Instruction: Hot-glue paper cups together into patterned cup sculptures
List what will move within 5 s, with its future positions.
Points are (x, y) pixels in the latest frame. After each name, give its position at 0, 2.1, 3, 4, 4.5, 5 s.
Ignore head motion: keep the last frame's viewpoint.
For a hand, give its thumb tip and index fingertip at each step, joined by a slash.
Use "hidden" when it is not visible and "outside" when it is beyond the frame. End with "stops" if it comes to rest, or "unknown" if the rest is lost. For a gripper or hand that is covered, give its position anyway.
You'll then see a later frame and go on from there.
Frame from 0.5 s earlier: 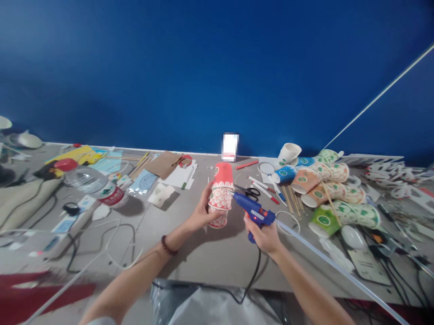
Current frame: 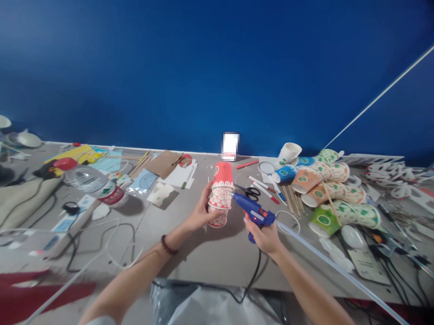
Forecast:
blue hot glue gun: (256, 212) (253, 216) hidden (256, 214) (254, 218) (250, 220)
left hand: (224, 211)/(214, 179) (223, 208)/(212, 177) (221, 206)/(210, 174) (218, 204)/(211, 175) (218, 208)/(223, 191) (218, 207)/(224, 193)

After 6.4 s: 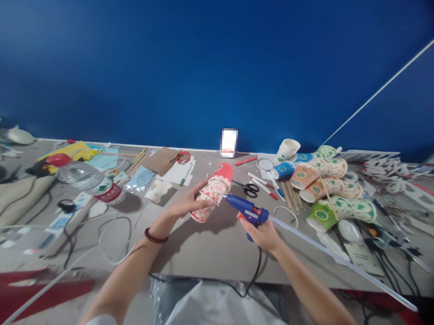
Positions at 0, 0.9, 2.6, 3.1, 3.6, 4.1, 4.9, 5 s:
red patterned paper cup sculpture: (212, 192) (212, 190) hidden (196, 172) stops
blue hot glue gun: (250, 210) (248, 210) (228, 236) stops
right hand: (240, 218)/(237, 220) (240, 218)/(239, 221) (225, 239)/(229, 247) (224, 239)/(235, 254) (229, 233)/(242, 248) (229, 195)/(229, 194) (231, 197)/(226, 199) (231, 196)/(226, 199)

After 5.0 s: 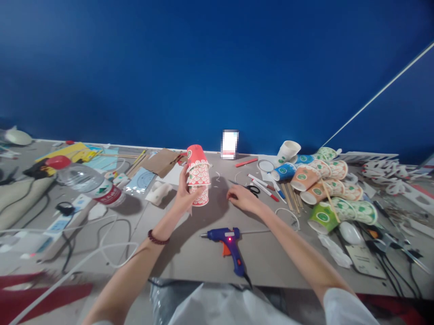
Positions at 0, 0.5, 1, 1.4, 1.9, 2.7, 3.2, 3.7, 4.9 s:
small patterned paper cutout: hidden hidden hidden hidden (227, 195) (223, 182) (221, 182) (218, 180) (218, 179)
left hand: (204, 186)/(188, 163) (204, 187)/(189, 164) (205, 187)/(190, 164) (205, 187)/(190, 164) (207, 189)/(190, 164) (208, 191)/(191, 165) (212, 193)/(194, 166) (215, 194)/(194, 166) (216, 197)/(193, 168)
right hand: (232, 198)/(227, 200) (230, 198)/(228, 200) (230, 196)/(230, 193) (229, 198)/(229, 195) (227, 193)/(225, 191) (225, 185)/(218, 177) (220, 181)/(221, 179) stops

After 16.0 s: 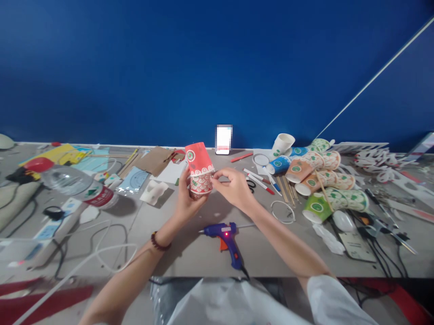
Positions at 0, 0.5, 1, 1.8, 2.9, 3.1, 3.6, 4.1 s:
blue hot glue gun: (225, 234) (225, 234) (225, 234) (225, 234) (225, 234) (225, 234) (228, 234) (250, 214)
left hand: (209, 193)/(190, 167) (209, 193)/(189, 167) (209, 193)/(190, 168) (209, 195)/(191, 169) (193, 182)/(192, 168) (191, 181)/(195, 167) (178, 172)/(193, 166) (188, 177)/(197, 170)
right hand: (213, 180)/(212, 182) (213, 180)/(213, 181) (215, 180)/(214, 181) (215, 179)/(216, 182) (229, 243)/(241, 260) (228, 249)/(241, 262) (232, 249)/(236, 252) (245, 227)/(244, 229)

